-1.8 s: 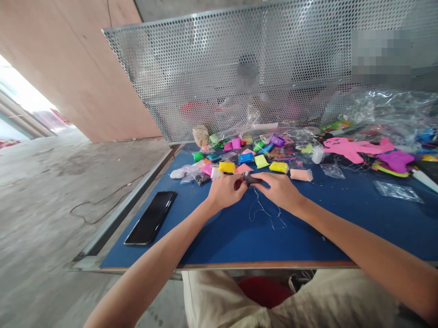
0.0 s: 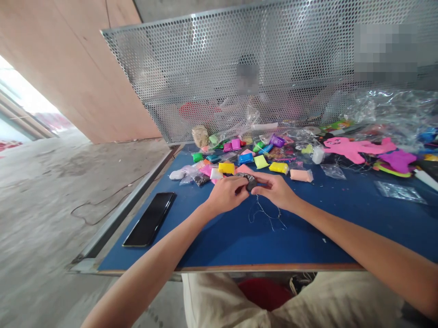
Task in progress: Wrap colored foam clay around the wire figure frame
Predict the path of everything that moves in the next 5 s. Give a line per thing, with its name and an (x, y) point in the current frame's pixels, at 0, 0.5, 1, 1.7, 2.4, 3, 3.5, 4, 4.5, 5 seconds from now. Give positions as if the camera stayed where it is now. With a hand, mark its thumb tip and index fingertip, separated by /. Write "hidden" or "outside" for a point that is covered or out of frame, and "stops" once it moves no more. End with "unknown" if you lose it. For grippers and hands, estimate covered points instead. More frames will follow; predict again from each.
black clay packet: (250, 183) (253, 182) (255, 184) (254, 193) (253, 194) (250, 183) (250, 185) (247, 188) (247, 192) (248, 196)
left hand: (243, 189)/(242, 195) (244, 190)/(242, 196) (245, 189)/(245, 195) (244, 191)/(244, 197) (244, 192)/(243, 198) (246, 189)/(242, 173) (254, 197)/(253, 197) (252, 197)/(253, 192) (244, 195)/(247, 192) (246, 198)/(248, 194)
right hand: (250, 192)/(245, 174) (253, 186)/(256, 175) (255, 185)/(251, 171) (258, 207)/(244, 185) (259, 201)/(251, 197) (256, 183)/(254, 178) (256, 177)/(249, 179) (255, 187)/(246, 182) (255, 197)/(250, 189) (255, 200)/(247, 189)

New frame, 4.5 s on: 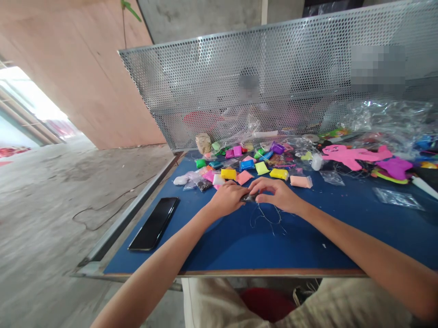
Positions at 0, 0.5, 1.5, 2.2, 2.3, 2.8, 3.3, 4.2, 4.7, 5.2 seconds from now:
black clay packet: (248, 197) (251, 201) (216, 193) stops
yellow clay packet: (279, 173) (279, 173) (279, 173) (279, 173) (279, 173) (277, 177) (261, 189) (261, 186) (250, 197) (250, 195)
white clay packet: (218, 180) (218, 180) (218, 180) (225, 172) stops
left hand: (246, 200)/(249, 197) (248, 203)/(249, 199) (218, 176)/(208, 185) (223, 183)/(225, 181) (223, 183)/(223, 182) (227, 180)/(228, 175) (250, 197)/(250, 176) (258, 204)/(256, 177) (264, 205)/(262, 210) (261, 199)/(257, 207)
right hand: (256, 202)/(251, 194) (257, 205)/(249, 194) (265, 184)/(271, 193) (280, 173)/(279, 172) (287, 176)/(289, 171) (275, 182)/(278, 175) (264, 197)/(256, 183) (267, 177)/(265, 180) (254, 189)/(257, 195) (258, 190)/(257, 190)

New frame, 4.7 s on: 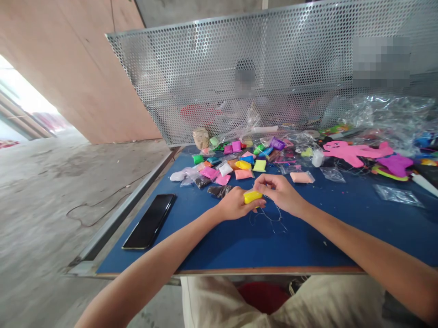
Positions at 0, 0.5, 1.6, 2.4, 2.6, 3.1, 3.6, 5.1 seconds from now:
yellow clay packet: (252, 196) (251, 192) (251, 194) (251, 194) (248, 188) (232, 179) hidden hidden
brown clay packet: (274, 156) (274, 156) (274, 156) (274, 156) (272, 151) (269, 144) (260, 169) (318, 129)
right hand: (255, 186)/(257, 192) (258, 187)/(258, 187) (259, 187)/(257, 189) (257, 189)/(257, 190) (270, 161)/(267, 163) (274, 144)/(276, 143) (268, 176)/(273, 175) (316, 143)/(318, 155)

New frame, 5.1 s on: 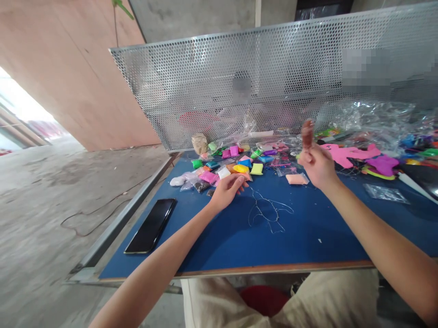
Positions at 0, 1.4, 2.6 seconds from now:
brown clay packet: (307, 135) (252, 195) (252, 196)
left hand: (244, 179)/(249, 182) (263, 197)/(262, 197) (263, 199)/(259, 203)
right hand: (307, 147)/(309, 158) (260, 188)/(262, 190) (260, 190)/(259, 190)

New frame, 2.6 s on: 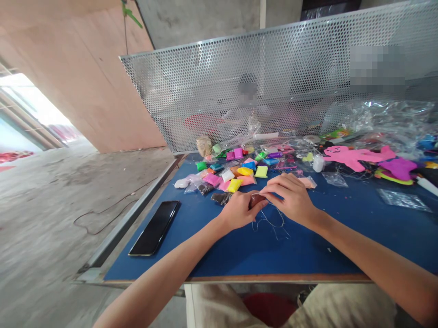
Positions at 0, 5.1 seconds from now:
brown clay packet: (257, 200) (326, 241)
left hand: (268, 203)/(264, 206) (202, 303)/(209, 296)
right hand: (265, 193)/(264, 194) (346, 226)/(340, 229)

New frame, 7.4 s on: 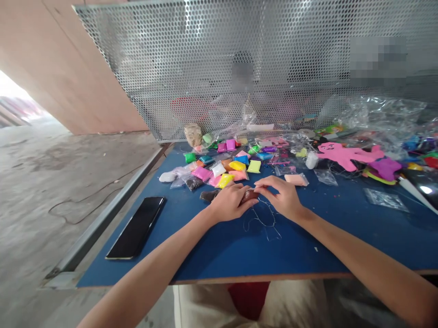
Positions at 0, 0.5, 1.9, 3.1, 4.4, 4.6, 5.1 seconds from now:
brown clay packet: (250, 194) (251, 197) (251, 197) (248, 202) (249, 202) (255, 209) (246, 196)
left hand: (258, 202)/(254, 198) (260, 204)/(250, 203) (259, 203)/(247, 204) (247, 203)/(245, 206) (244, 199)/(241, 205) (250, 200)/(246, 207) (239, 194)/(236, 201)
right hand: (260, 190)/(257, 187) (259, 192)/(256, 194) (256, 192)/(256, 194) (260, 196)/(251, 202) (262, 201)/(255, 206) (263, 199)/(257, 205) (260, 200)/(253, 204)

